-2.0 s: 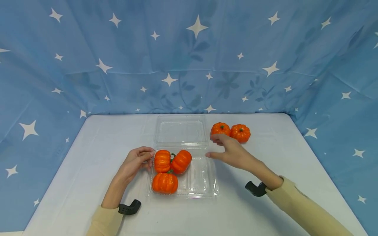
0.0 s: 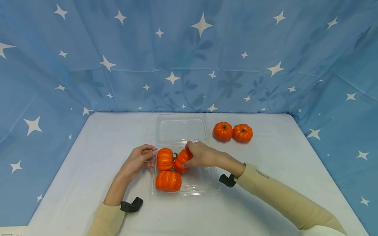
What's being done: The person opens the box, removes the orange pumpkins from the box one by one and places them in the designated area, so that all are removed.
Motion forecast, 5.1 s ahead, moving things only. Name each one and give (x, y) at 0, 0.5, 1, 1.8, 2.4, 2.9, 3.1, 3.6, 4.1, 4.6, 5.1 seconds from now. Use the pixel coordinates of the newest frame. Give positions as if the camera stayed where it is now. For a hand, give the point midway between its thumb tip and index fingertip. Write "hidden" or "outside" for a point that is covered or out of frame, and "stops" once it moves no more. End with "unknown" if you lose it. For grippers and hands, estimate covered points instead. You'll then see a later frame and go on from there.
small orange pumpkin: (184, 161) (185, 161) (187, 161) (192, 160) (195, 159) (201, 158) (204, 156) (212, 151) (223, 145) (226, 147) (226, 148)
right hand: (187, 160) (186, 160) (191, 161) (199, 161) (204, 161) (211, 160) (215, 159) (223, 155) (234, 150) stops

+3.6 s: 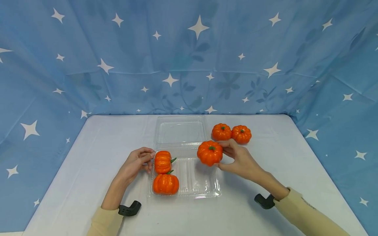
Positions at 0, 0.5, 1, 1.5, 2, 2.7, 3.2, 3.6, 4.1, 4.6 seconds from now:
small orange pumpkin: (210, 153) (221, 146) (225, 148) stops
right hand: (221, 156) (232, 151) (236, 152) (234, 153) (234, 151) (236, 151) (236, 146) (233, 144) (217, 147) (203, 154)

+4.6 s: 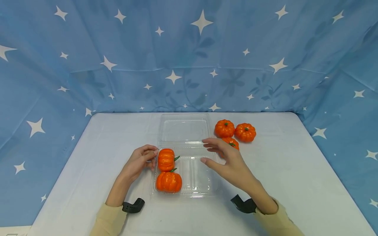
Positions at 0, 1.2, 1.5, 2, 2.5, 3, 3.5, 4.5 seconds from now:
small orange pumpkin: (169, 182) (169, 182) (169, 182) (168, 182) (169, 182) (170, 181) (176, 174) (206, 153)
right hand: (206, 152) (178, 172) (174, 174) (172, 177) (173, 177) (173, 176) (180, 169) (214, 154)

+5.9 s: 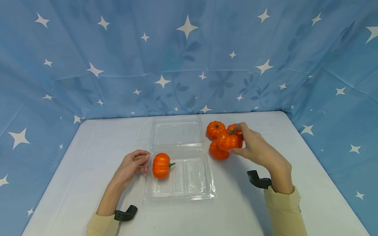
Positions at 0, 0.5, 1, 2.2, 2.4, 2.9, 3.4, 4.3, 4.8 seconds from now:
small orange pumpkin: (230, 140) (239, 141) (240, 144) (238, 147) stops
right hand: (235, 140) (244, 142) (246, 145) (244, 147) (243, 147) (245, 144) (242, 135) (215, 137) (201, 144)

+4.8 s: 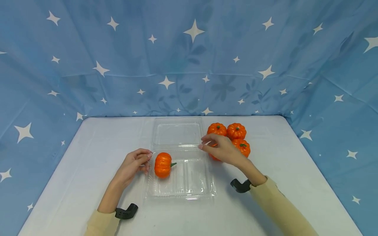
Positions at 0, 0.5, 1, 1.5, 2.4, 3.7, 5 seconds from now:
small orange pumpkin: (163, 165) (163, 165) (163, 165) (165, 165) (164, 166) (160, 170) (171, 166)
right hand: (203, 144) (191, 156) (178, 164) (172, 168) (171, 162) (163, 166) (169, 168)

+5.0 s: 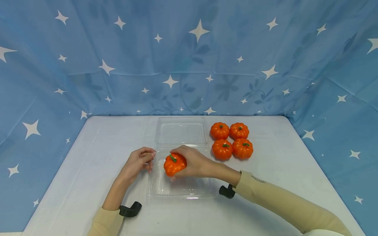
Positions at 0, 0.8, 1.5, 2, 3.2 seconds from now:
small orange pumpkin: (175, 165) (188, 161) (204, 159) (217, 158) (238, 166)
right hand: (173, 166) (186, 161) (203, 159) (216, 159) (238, 165)

